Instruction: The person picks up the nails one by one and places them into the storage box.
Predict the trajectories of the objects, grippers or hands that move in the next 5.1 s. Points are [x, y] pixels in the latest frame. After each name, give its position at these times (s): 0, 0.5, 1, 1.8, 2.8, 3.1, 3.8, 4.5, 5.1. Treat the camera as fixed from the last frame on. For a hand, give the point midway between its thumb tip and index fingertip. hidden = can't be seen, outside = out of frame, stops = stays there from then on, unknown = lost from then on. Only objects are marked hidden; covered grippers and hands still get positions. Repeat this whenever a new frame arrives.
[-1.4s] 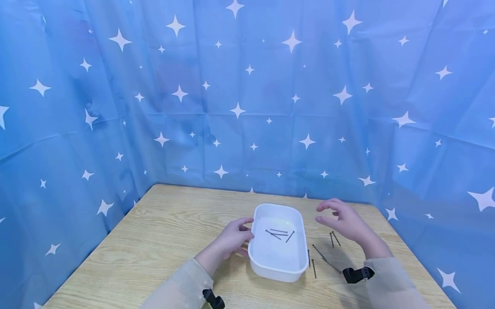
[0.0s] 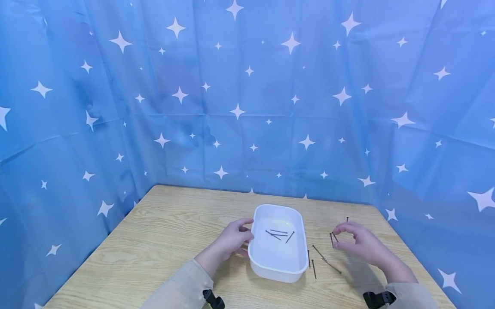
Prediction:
right hand: [340, 238] [339, 248] [339, 255] [342, 267] stops

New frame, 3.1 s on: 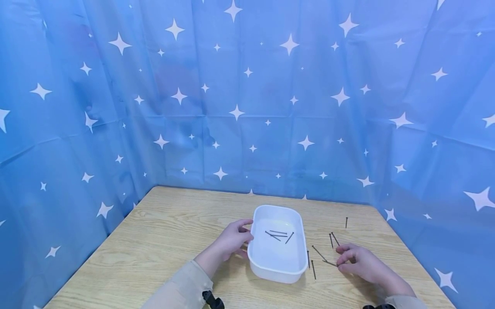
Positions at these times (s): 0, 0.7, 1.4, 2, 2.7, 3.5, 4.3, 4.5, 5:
dark metal nail: [332, 264] [332, 264] [332, 264] [332, 262] [331, 256] [334, 244] [332, 238] [330, 236] [325, 230]
right hand: [345, 267] [346, 267] [346, 268] [345, 266] [345, 259] [346, 247] [343, 239] [343, 237] [339, 231]

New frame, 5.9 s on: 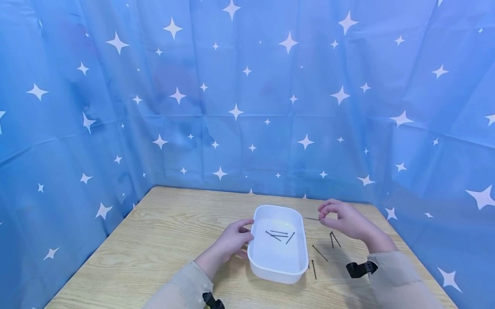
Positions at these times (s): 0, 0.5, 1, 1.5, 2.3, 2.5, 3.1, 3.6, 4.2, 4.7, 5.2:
dark metal nail: [314, 219] [306, 216] [296, 215] [290, 217] [284, 225] [284, 225] [282, 241] stops
right hand: [327, 221] [319, 218] [309, 217] [303, 219] [297, 227] [297, 227] [295, 228] [298, 223] [308, 215] [316, 216] [323, 220]

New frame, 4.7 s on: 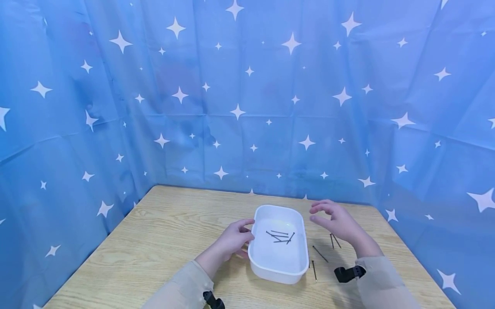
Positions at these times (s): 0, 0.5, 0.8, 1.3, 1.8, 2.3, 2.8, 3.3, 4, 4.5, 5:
right hand: [317, 216] [324, 221] [327, 227] [329, 235] [328, 242] [330, 250] [331, 255] [333, 257] [334, 257] [333, 255] [335, 252]

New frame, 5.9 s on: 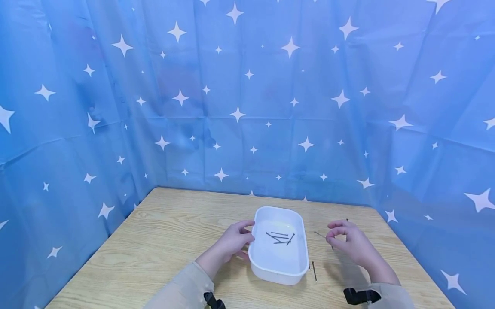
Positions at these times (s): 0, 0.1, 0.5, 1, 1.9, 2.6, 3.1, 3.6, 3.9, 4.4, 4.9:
dark metal nail: [321, 235] [320, 235] [319, 235] [313, 232] [304, 226] [288, 222] [282, 220] [276, 221] [276, 221] [282, 249] [282, 249]
right hand: [334, 239] [333, 240] [331, 238] [326, 235] [316, 228] [300, 224] [294, 222] [287, 222] stops

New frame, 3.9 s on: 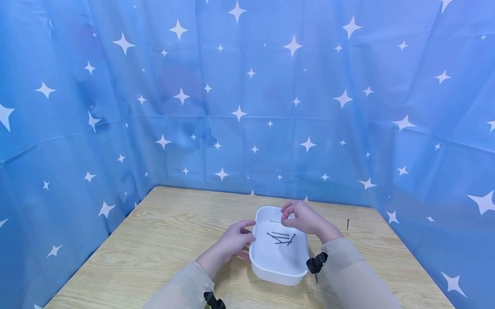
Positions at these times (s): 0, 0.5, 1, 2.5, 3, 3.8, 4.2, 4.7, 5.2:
dark metal nail: [277, 221] [283, 250] stops
right hand: [288, 223] [288, 223] [290, 220] [320, 212] [326, 220] [325, 236] [325, 242] [326, 249] [324, 254]

